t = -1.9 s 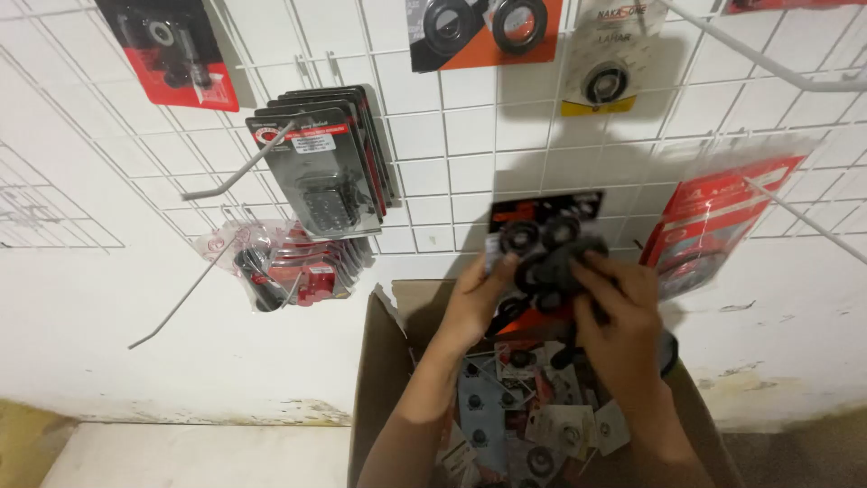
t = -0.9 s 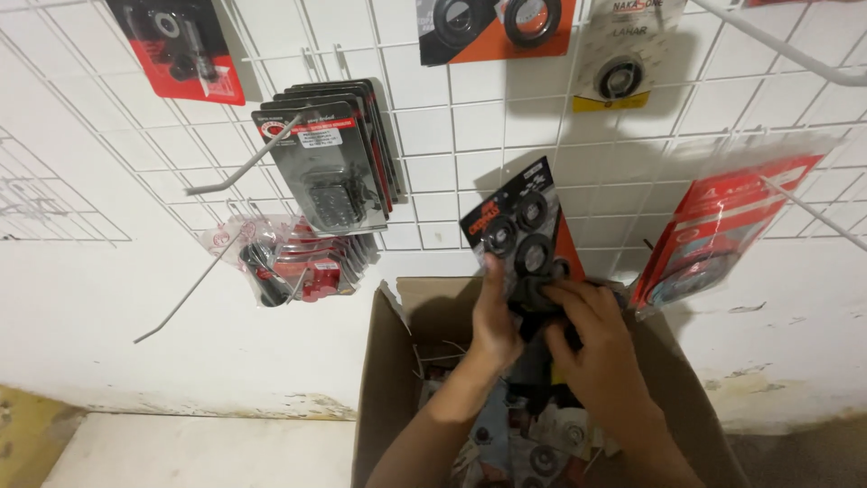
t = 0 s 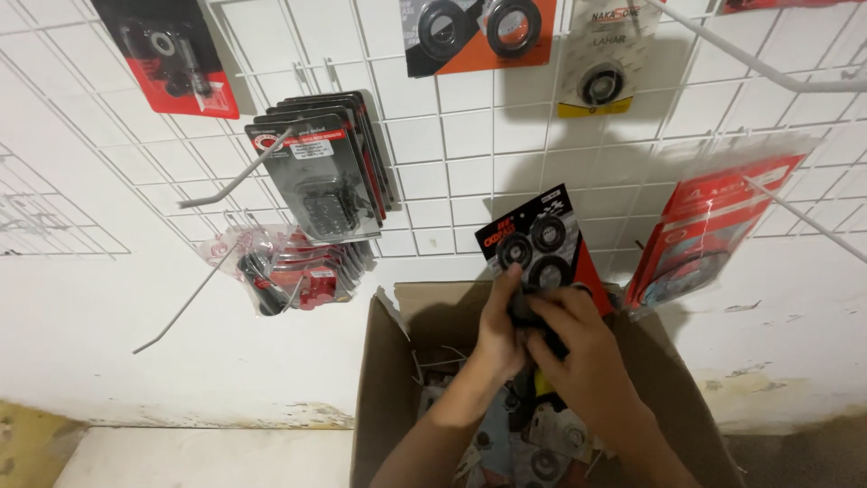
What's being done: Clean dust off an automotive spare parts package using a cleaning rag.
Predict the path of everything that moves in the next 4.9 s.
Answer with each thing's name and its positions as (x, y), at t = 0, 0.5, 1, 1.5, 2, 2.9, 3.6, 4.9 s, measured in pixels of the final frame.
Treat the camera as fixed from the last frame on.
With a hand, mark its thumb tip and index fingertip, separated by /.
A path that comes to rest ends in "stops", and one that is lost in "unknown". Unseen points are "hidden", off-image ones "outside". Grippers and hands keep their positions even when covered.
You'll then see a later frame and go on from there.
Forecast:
black and orange oil seal package: (545, 267) (504, 249) (540, 260) (584, 260) (564, 291) (565, 296) (557, 294) (503, 254)
gray cleaning rag: (531, 323) (533, 324) (555, 285) (556, 282) (604, 247) (585, 268) (610, 253) (562, 277)
left hand: (514, 273)/(541, 265) (448, 231)/(494, 216) (501, 258)/(542, 248) (551, 269)/(545, 260) (530, 271)/(543, 275) (540, 279)/(548, 310) (524, 273)/(533, 314) (429, 231)/(481, 220)
right hand: (531, 342)/(526, 302) (543, 350)/(529, 326) (564, 308)/(568, 272) (556, 287)/(554, 265) (613, 264)/(603, 238) (599, 285)/(582, 270) (618, 275)/(610, 253) (577, 295)/(552, 279)

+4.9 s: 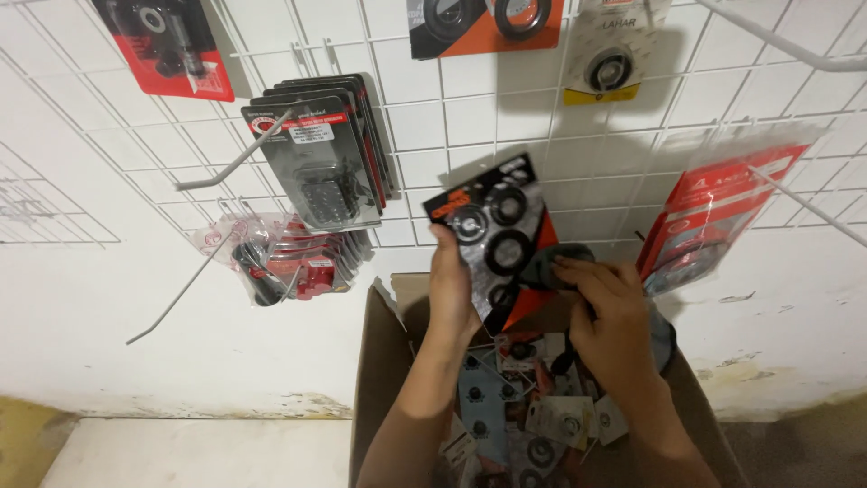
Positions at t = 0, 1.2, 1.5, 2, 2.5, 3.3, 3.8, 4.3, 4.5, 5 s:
black and orange oil seal package: (504, 245) (548, 255) (534, 256) (500, 243) (511, 249) (553, 282) (590, 280) (608, 274) (570, 299) (556, 281)
gray cleaning rag: (562, 268) (529, 300) (515, 303) (542, 309) (576, 281) (594, 270) (568, 287) (563, 281) (612, 262) (577, 274)
left hand: (430, 221)/(482, 212) (493, 281)/(526, 257) (483, 272)/(515, 254) (435, 231)/(479, 208) (447, 229)/(491, 216) (513, 252)/(550, 270) (558, 322)/(570, 305) (568, 318)/(572, 306) (570, 308)/(569, 301) (519, 251)/(563, 256)
right hand: (577, 286)/(553, 270) (531, 315)/(530, 284) (522, 325)/(521, 296) (568, 331)/(548, 306) (591, 311)/(574, 277) (589, 284)/(593, 265) (583, 299)/(580, 270) (571, 307)/(562, 271) (620, 270)/(621, 252) (589, 301)/(573, 270)

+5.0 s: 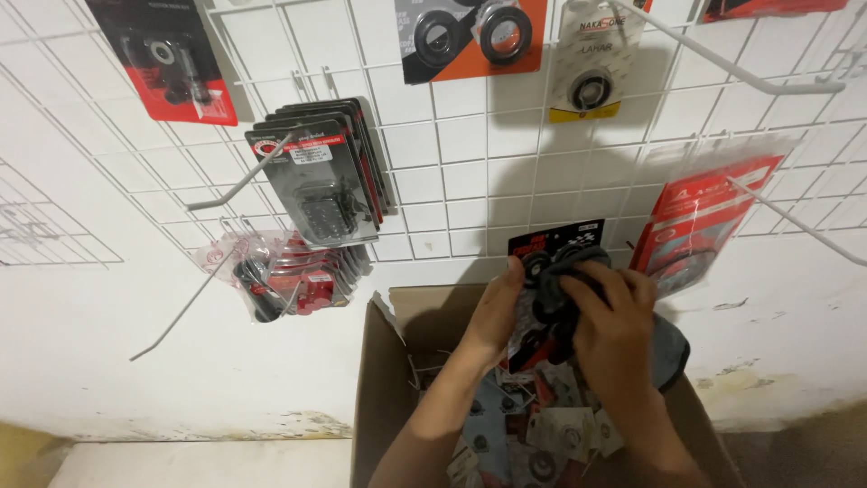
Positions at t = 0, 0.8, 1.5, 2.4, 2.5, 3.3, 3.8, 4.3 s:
black and orange oil seal package: (549, 287) (514, 264) (499, 256) (532, 285) (533, 284) (528, 282) (528, 286) (554, 306)
gray cleaning rag: (569, 281) (531, 308) (537, 327) (577, 280) (577, 279) (565, 284) (578, 278) (595, 287)
left hand: (511, 259)/(555, 263) (452, 247)/(502, 232) (430, 242)/(484, 215) (475, 252)/(524, 249) (466, 251)/(507, 257) (475, 254)/(506, 247) (474, 257)/(508, 251) (533, 284)/(534, 316)
right hand: (581, 307)/(565, 277) (542, 340)/(522, 306) (564, 341)/(538, 318) (588, 310)/(577, 277) (591, 294)/(575, 277) (566, 313)/(569, 281) (588, 308)/(576, 279) (605, 291)/(601, 274)

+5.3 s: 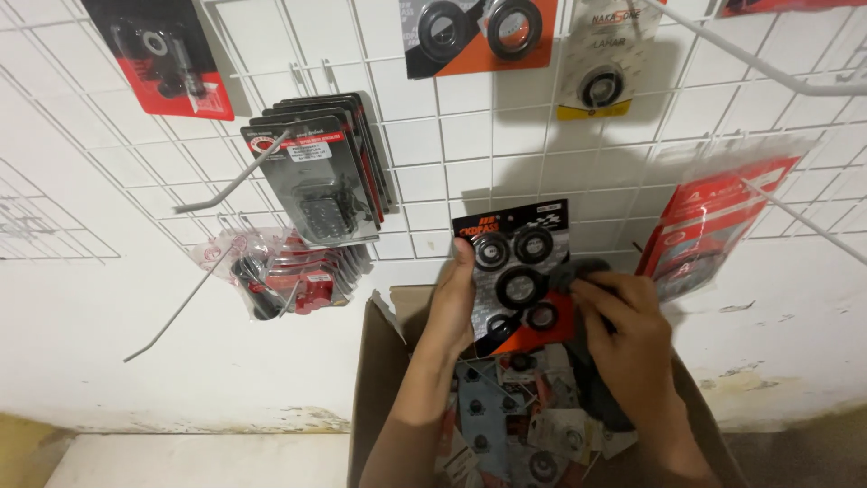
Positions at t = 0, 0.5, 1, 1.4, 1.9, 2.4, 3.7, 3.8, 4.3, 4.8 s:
black and orange oil seal package: (518, 279) (519, 276) (496, 250) (520, 259) (526, 261) (544, 266) (502, 252) (511, 257) (531, 262) (545, 271)
gray cleaning rag: (580, 319) (580, 347) (545, 345) (557, 351) (534, 331) (541, 347) (569, 351) (541, 341) (551, 353) (546, 357)
left hand: (461, 239)/(475, 241) (466, 236)/(474, 225) (424, 239)/(472, 218) (453, 253)/(500, 228) (466, 258)/(520, 236) (509, 268)/(533, 230) (431, 231)/(479, 208) (440, 234)/(478, 196) (473, 253)/(531, 232) (494, 259)/(542, 259)
right hand: (583, 307)/(576, 285) (579, 310)/(571, 286) (544, 339)/(531, 319) (555, 322)/(552, 299) (543, 333)/(526, 304) (539, 324)/(536, 297) (563, 334)/(549, 316) (549, 353)/(534, 330) (546, 325)/(539, 300) (542, 331)/(536, 304)

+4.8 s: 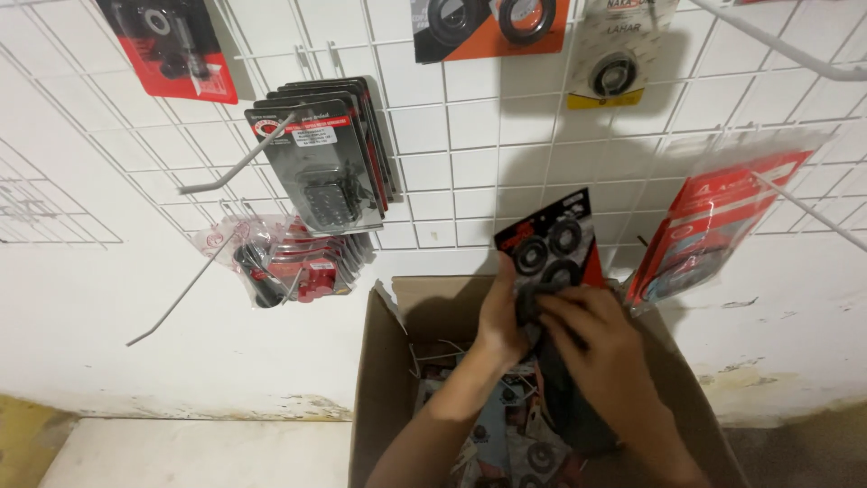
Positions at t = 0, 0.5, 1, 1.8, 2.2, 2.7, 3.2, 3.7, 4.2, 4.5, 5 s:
black and orange oil seal package: (553, 268) (548, 272) (554, 288) (579, 303) (565, 299) (562, 303) (526, 277) (508, 249) (511, 253) (530, 261) (554, 268)
gray cleaning rag: (553, 355) (575, 338) (578, 339) (597, 311) (601, 325) (604, 309) (586, 344) (585, 357) (553, 355) (551, 370) (557, 363)
left hand: (502, 256)/(550, 257) (502, 253)/(550, 243) (514, 255)/(540, 277) (559, 286)/(571, 308) (541, 276)/(548, 309) (545, 283)/(537, 320) (470, 243)/(510, 228) (429, 241)/(489, 222) (430, 261)/(480, 226) (465, 272)/(510, 256) (505, 267)/(536, 233)
right hand: (549, 329)/(544, 302) (578, 309)/(579, 283) (590, 303)/(591, 273) (604, 299)/(610, 278) (618, 284)/(620, 276) (616, 301)/(617, 276) (578, 312)/(574, 293) (580, 319)/(578, 299) (554, 349)/(546, 324) (549, 349)/(540, 329) (555, 328)/(549, 305)

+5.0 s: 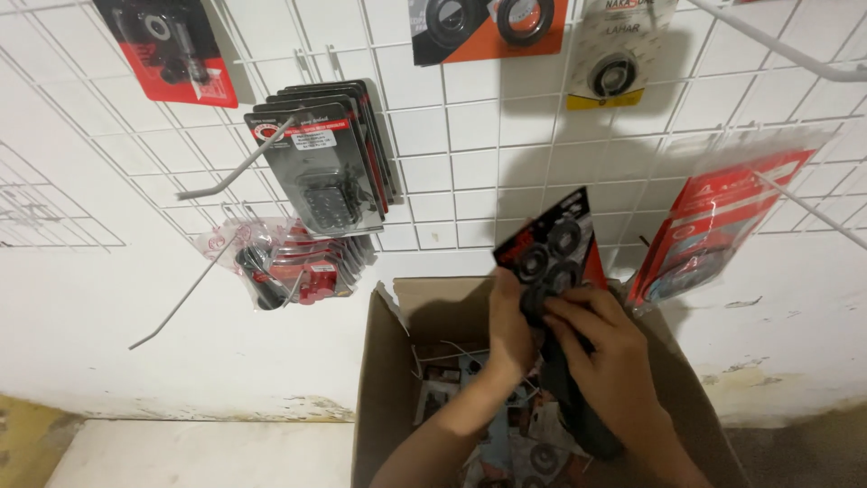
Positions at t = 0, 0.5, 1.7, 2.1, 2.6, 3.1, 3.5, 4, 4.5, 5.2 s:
black and orange oil seal package: (553, 268) (548, 274) (553, 292) (574, 282) (582, 302) (569, 313) (556, 313) (525, 284) (497, 259) (517, 263)
gray cleaning rag: (557, 363) (576, 338) (590, 341) (575, 333) (588, 334) (593, 330) (607, 327) (585, 357) (580, 377) (559, 370)
left hand: (504, 268)/(534, 235) (504, 269)/(537, 227) (510, 264)/(540, 281) (537, 277)/(557, 287) (565, 289)/(581, 272) (561, 290)/(578, 279) (541, 284)/(535, 319) (468, 244)/(500, 232) (422, 234)/(467, 220) (448, 258)/(494, 230)
right hand: (554, 329)/(548, 306) (576, 319)/(573, 293) (602, 317)/(585, 296) (591, 330)/(571, 288) (598, 307)/(598, 283) (603, 310)/(598, 282) (619, 300)/(611, 274) (592, 329)/(573, 300) (568, 331)/(560, 309) (578, 341)/(552, 310)

